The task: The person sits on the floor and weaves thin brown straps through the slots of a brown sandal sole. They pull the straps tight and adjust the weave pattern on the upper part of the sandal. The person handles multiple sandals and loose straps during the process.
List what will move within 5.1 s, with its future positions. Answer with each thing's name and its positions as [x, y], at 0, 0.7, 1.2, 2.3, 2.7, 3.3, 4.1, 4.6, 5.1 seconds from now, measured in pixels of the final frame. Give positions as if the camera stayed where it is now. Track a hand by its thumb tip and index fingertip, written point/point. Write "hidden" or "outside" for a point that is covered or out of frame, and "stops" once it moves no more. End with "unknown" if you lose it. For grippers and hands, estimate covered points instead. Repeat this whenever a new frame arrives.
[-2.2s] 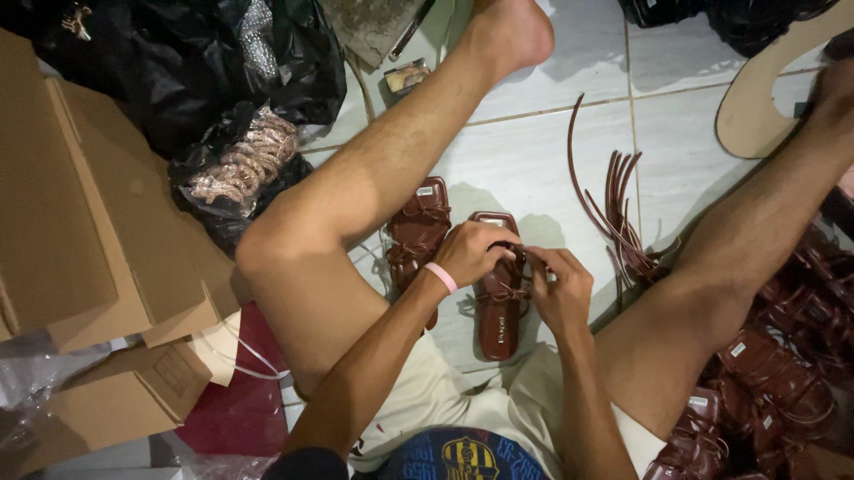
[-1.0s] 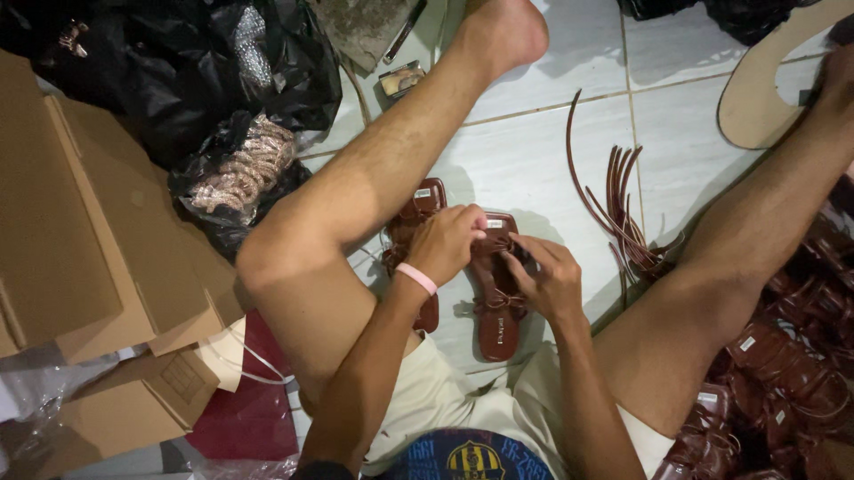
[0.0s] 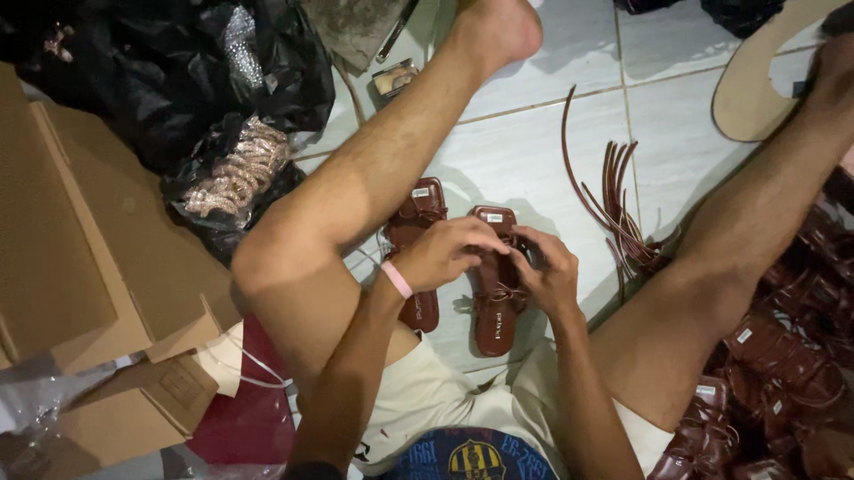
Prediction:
brown sandal with tied straps: [495, 284] [492, 285] [494, 284] [492, 284] [488, 290] [519, 301] [537, 307] [518, 316] [507, 319]
small dark hand tool: [530, 251] [531, 252] [534, 252] [538, 258] [530, 258] hidden hidden hidden [553, 269]
left hand: [472, 264]/[503, 248] [504, 264]/[507, 254] [497, 250]/[502, 242] [487, 248]/[492, 242] [486, 260]/[494, 233] [521, 260]/[531, 238] [543, 280]/[559, 263] [525, 291]/[547, 270] [525, 293]/[537, 273]
right hand: [512, 250]/[519, 228] [513, 252]/[516, 230] [514, 248]/[518, 235] [516, 252]/[515, 235] [508, 252]/[506, 240] [541, 261]/[539, 248] [545, 269]/[544, 256] [531, 269]/[527, 260] [531, 273]/[527, 268]

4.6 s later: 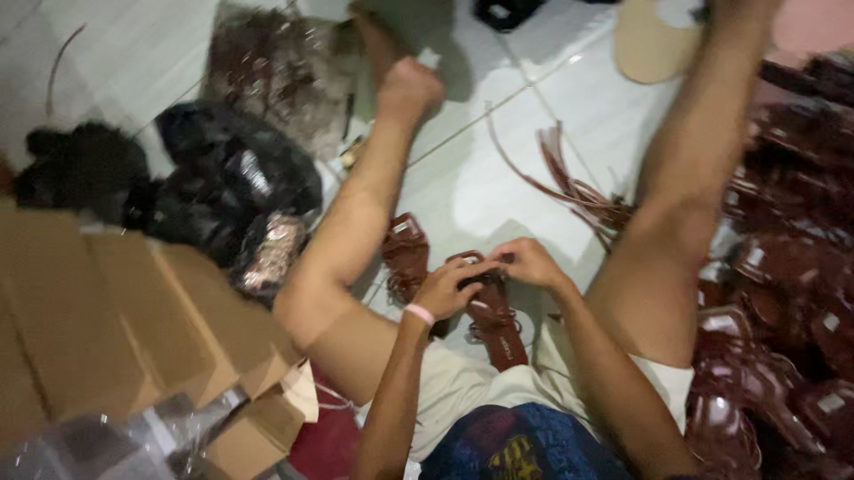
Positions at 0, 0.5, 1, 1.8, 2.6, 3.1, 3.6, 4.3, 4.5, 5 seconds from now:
brown sandal with tied straps: [491, 313] [479, 319] [469, 311] [462, 306] [463, 302] [463, 303] [466, 299] [460, 300] [456, 300] [469, 302]
small dark hand tool: hidden [507, 262] [497, 256] [477, 264] [476, 258] [477, 258] [480, 254] [483, 256] stops
left hand: [479, 288]/[490, 263] [478, 290]/[482, 269] [464, 280]/[465, 256] [459, 258]/[456, 255] [454, 249]/[453, 254] [453, 254]/[451, 252] [456, 248]/[456, 250] [418, 243]/[414, 240] [442, 266]/[431, 246] [466, 251]/[461, 251]
right hand: [495, 269]/[489, 263] [489, 271]/[487, 269] [481, 263]/[473, 254] [462, 272]/[463, 250] [456, 261]/[456, 252] [460, 271]/[457, 248] [457, 262]/[460, 252] [469, 273]/[467, 249] [466, 274]/[464, 240] [462, 263]/[463, 252]

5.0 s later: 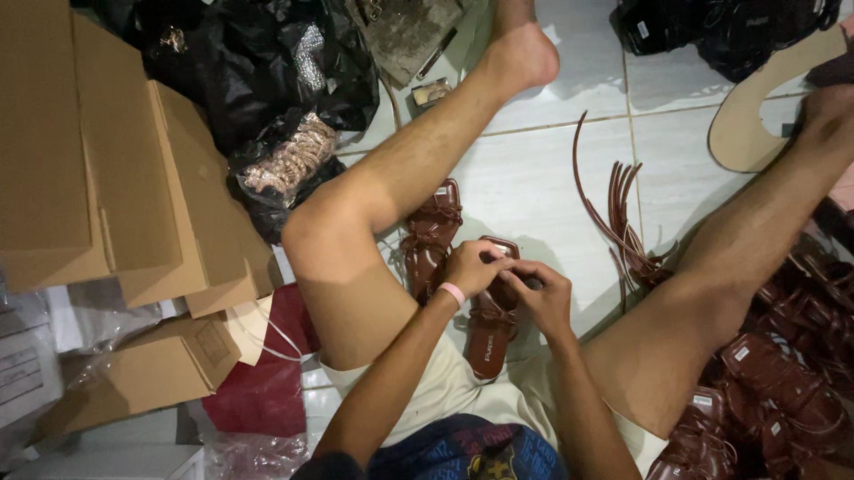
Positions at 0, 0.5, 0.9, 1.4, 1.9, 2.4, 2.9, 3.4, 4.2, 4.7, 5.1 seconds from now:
left hand: [510, 262]/[502, 259] [504, 266]/[496, 268] [508, 286]/[517, 255] [507, 272]/[512, 264] [507, 272]/[509, 263] [508, 274]/[508, 260] [507, 267]/[512, 258] [509, 265]/[514, 258] [496, 273]/[509, 242] [506, 269]/[512, 244] [495, 274]/[505, 238]
right hand: [507, 274]/[511, 264] [506, 279]/[511, 271] [515, 286]/[518, 255] [518, 279]/[535, 240] [521, 278]/[536, 261] [520, 281]/[530, 259] [511, 278]/[514, 272] [518, 272]/[517, 266] [524, 259]/[529, 258] [519, 264]/[521, 257] [518, 283]/[532, 248]

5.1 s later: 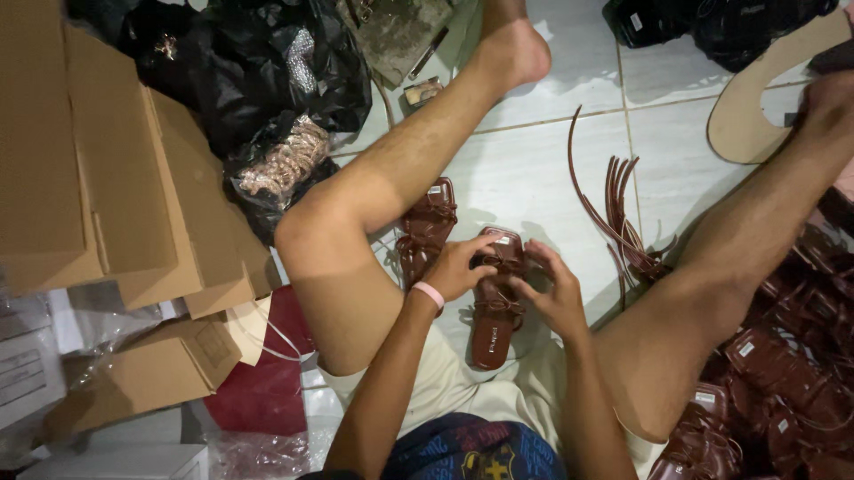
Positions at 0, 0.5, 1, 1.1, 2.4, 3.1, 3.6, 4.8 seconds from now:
brown sandal with tied straps: [495, 299] [493, 302] [496, 306] [495, 309] [505, 310] [505, 312] [501, 273] [435, 250]
small dark hand tool: [536, 273] [540, 270] hidden hidden [561, 271] [550, 275] [567, 279] hidden
left hand: [492, 272]/[501, 235] [504, 271]/[508, 255] [506, 281]/[510, 271] [506, 284]/[512, 273] [505, 275]/[509, 249] [510, 271]/[504, 253] [512, 240]/[505, 208] [476, 299]/[465, 282]
right hand: [515, 279]/[528, 244] [521, 268]/[516, 255] [519, 264]/[517, 259] [518, 263]/[516, 259] [547, 260]/[544, 247] [535, 267]/[531, 255] [560, 272]/[558, 256] outside

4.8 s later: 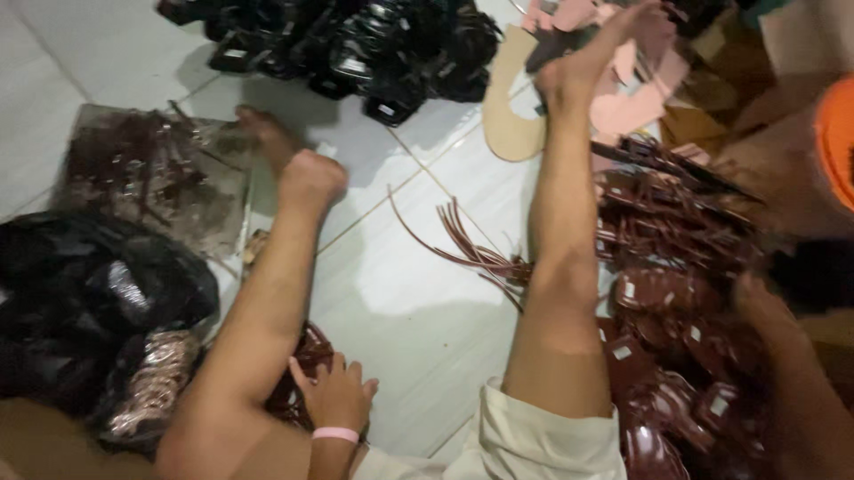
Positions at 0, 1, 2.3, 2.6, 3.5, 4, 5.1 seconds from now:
brown sandal with loose straps: hidden [545, 281] [387, 349] [383, 356] [378, 350] [378, 350] [383, 355]
brown sandal with loose straps: hidden [581, 328] [453, 324] stops
thin brown strap: [430, 248] [430, 248] [421, 240] [413, 244] [426, 269] [419, 317] [434, 262]
left hand: [373, 386]/[357, 377] [388, 337]/[386, 309] [366, 324]/[347, 302] [364, 322]/[348, 298] [426, 351]/[424, 338] [374, 312]/[373, 306] [395, 357]/[381, 348]
right hand: [635, 124]/[681, 101] [626, 48]/[602, 11] [416, 251]/[430, 237] [408, 251]/[412, 244] [415, 289]/[405, 286] [425, 328]/[420, 334] [418, 288]/[418, 280]

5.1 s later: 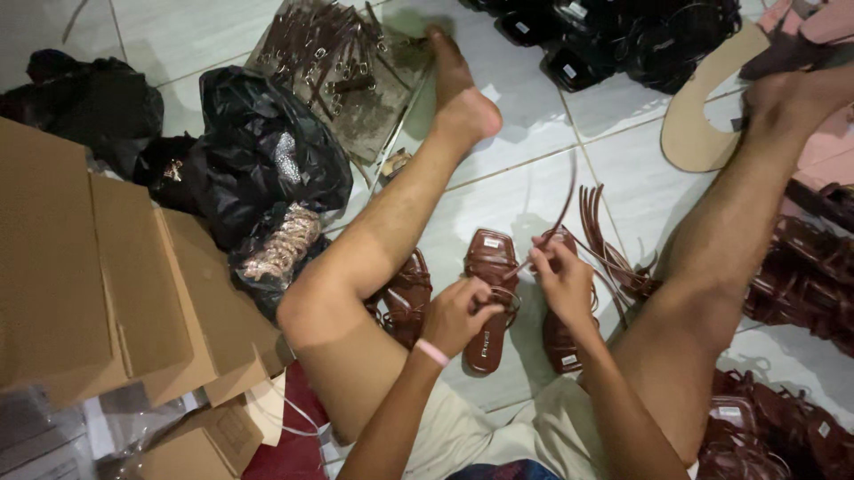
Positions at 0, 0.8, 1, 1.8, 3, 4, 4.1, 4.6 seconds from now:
brown sandal with loose straps: [487, 300] [495, 303] [496, 303] [487, 289] stops
thin brown strap: [551, 233] [512, 232] [508, 256] [518, 310] [524, 288] [508, 284] stops
left hand: [496, 306]/[485, 294] [496, 314]/[505, 308] [502, 309]/[504, 303] [502, 286]/[500, 281] [500, 266]/[489, 266] [502, 268]/[492, 269] [501, 268]/[492, 271] [503, 269]/[495, 276]
right hand: [535, 251]/[536, 243] [511, 264]/[515, 248] [504, 268]/[507, 256] [515, 277]/[506, 273] [504, 328]/[508, 320] [482, 293]/[482, 291] stops

